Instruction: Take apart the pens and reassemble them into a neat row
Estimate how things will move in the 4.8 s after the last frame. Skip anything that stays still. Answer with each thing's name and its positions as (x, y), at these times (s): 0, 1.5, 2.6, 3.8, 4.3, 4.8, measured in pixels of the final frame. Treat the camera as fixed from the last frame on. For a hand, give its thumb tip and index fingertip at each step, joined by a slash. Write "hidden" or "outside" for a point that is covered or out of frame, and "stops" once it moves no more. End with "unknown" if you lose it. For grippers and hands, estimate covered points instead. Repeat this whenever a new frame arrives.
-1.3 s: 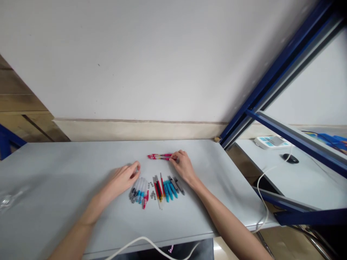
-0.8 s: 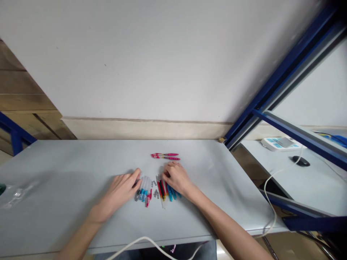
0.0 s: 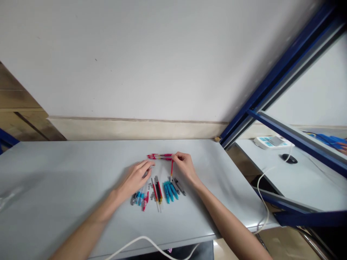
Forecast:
red ink refill: (172, 168) (152, 166) (151, 165) hidden hidden (154, 170)
grey pen grip section: (181, 188) (181, 188) (181, 188) (181, 188) (181, 188) (178, 177)
left hand: (152, 168)/(157, 166) (150, 167)/(151, 170) (146, 166)/(151, 166) (156, 175)/(156, 174) (154, 173)/(157, 172) (152, 170)/(153, 173)
right hand: (174, 155)/(177, 163) (154, 162)/(156, 169) (151, 187)/(152, 186) (155, 171)/(157, 171) (180, 177)/(180, 178) (180, 176)/(180, 177)

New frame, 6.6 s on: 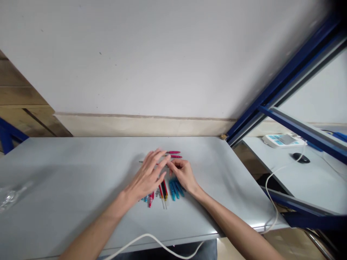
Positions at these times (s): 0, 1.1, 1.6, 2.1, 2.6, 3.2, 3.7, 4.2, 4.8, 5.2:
clear pen barrel with grey clip: (143, 162) (158, 164) (161, 162) (162, 162) (161, 157) stops
grey pen grip section: hidden (170, 163) (171, 161) (172, 162) (176, 158) stops
clear pen barrel with grey clip: (140, 196) (140, 196) (140, 196) (140, 196) (140, 196) (140, 196) (136, 183) (143, 165) (142, 170) (147, 170)
red ink refill: hidden (163, 188) (163, 188) (163, 188) (163, 188) (163, 188) (163, 188) (162, 183) (170, 175) (170, 167)
left hand: (163, 171)/(171, 156) (159, 165)/(159, 164) (158, 165)/(161, 163) (157, 164)/(160, 162) (147, 161)/(153, 161) (143, 176)/(139, 179) (145, 169)/(147, 170) (152, 163)/(152, 165) (152, 158)/(152, 159) (157, 162)/(157, 165)
right hand: (168, 161)/(171, 172) (172, 159)/(174, 169) (173, 159)/(175, 167) (173, 160)/(174, 164) (177, 159)/(177, 158) (164, 178)/(166, 179) (163, 172)/(165, 175) (163, 168)/(163, 171) (172, 160)/(172, 164) (173, 158)/(172, 160)

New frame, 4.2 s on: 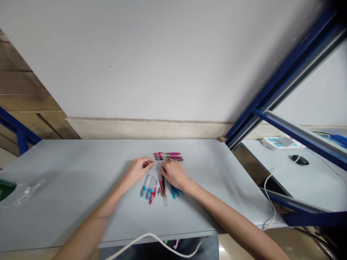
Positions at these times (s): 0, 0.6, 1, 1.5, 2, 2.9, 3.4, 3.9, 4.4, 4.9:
clear pen barrel with grey clip: (145, 165) (144, 169) (149, 170) (151, 172) (150, 178) (145, 179) (147, 169) (147, 169) (150, 168) (140, 164)
red ink refill: (163, 183) (170, 174) (170, 167) (168, 160) (162, 168) (155, 161) (148, 156) (148, 156) (151, 156) (139, 152)
left hand: (154, 163)/(154, 166) (153, 158)/(154, 160) (158, 162)/(159, 165) (160, 165)/(161, 170) (160, 168)/(160, 174) (158, 160)/(158, 167) (152, 157)/(148, 161) (152, 158)/(147, 162) (153, 160)/(151, 164) (141, 151)/(140, 158)
right hand: (164, 168)/(164, 171) (172, 160)/(173, 164) (173, 158)/(173, 160) (176, 151)/(175, 154) (167, 161)/(169, 163) (162, 165)/(162, 160) (147, 193)/(142, 186) (152, 187)/(144, 185) (149, 191)/(145, 182) (160, 173)/(158, 173)

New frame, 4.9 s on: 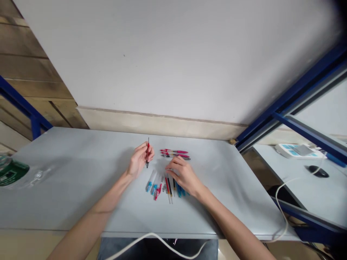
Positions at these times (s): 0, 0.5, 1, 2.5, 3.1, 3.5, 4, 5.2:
clear pen barrel with grey clip: (147, 159) (145, 164) hidden (139, 165) (138, 167) (138, 166) (140, 166) (136, 166)
left hand: (150, 146)/(148, 153) (151, 146)/(152, 151) (160, 159)/(161, 163) (159, 164)/(164, 168) (165, 164)/(163, 169) (166, 165)/(163, 171) (168, 169)/(164, 174) (163, 164)/(165, 169)
right hand: (167, 170)/(164, 170) (160, 183)/(163, 178) (170, 163)/(169, 165) (172, 161)/(170, 162) (181, 153)/(180, 160) (183, 155)/(184, 160) (184, 160)/(189, 163) (189, 184)/(183, 169)

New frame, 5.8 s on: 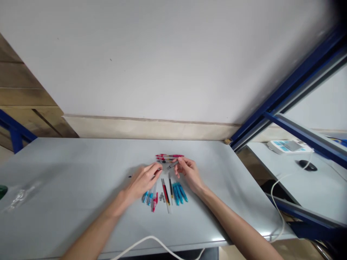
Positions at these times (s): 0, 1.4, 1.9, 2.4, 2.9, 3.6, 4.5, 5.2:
clear pen barrel with grey clip: (132, 176) (148, 172) (163, 167) stops
grey pen grip section: (173, 165) hidden (174, 167) (174, 167) (175, 165) (180, 168) hidden hidden
clear pen barrel with blue clip: (145, 196) (145, 196) (145, 196) (145, 196) (145, 196) (145, 196) (147, 176) (158, 167)
black ink refill: (171, 188) (171, 188) (171, 188) (171, 188) (171, 188) (171, 188) (169, 187) (170, 162)
left hand: (160, 171)/(162, 171) (167, 179)/(177, 165) (158, 166)/(159, 167) (161, 168)/(162, 167) (160, 167)/(162, 165) (151, 165)/(155, 163) (150, 171)/(148, 175) (158, 167)/(162, 165)
right hand: (179, 157)/(173, 162) (173, 165)/(177, 178) (178, 160)/(180, 174) (177, 160)/(179, 173) (177, 161)/(179, 171) (185, 166)/(184, 165) (168, 174)/(171, 180) (180, 153)/(177, 157)

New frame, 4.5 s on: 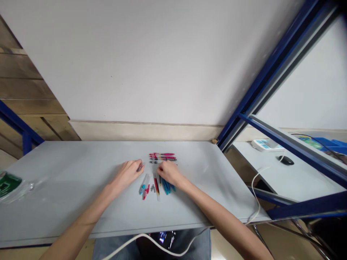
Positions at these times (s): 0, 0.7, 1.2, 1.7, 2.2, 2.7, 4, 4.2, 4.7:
clear pen barrel with blue clip: (140, 168) (149, 161) (150, 161) (149, 163) hidden hidden (139, 163) (143, 168) (143, 170)
black ink refill: (160, 179) (160, 157) (156, 159) (155, 162) hidden hidden (133, 144) (139, 149) (141, 151)
left hand: (143, 166)/(141, 170) (150, 161)/(154, 160) (152, 163)/(154, 163) (151, 164)/(153, 165) (147, 163)/(150, 165) (149, 165)/(151, 168) (137, 147)/(135, 152) (143, 151)/(141, 156) (143, 153)/(142, 157)
right hand: (159, 169)/(162, 174) (169, 149)/(167, 154) (162, 156)/(161, 159) (157, 160)/(159, 167) (152, 179)/(152, 179) (153, 184)/(152, 189) (147, 176)/(141, 168) (147, 177)/(141, 172) (146, 183)/(141, 174)

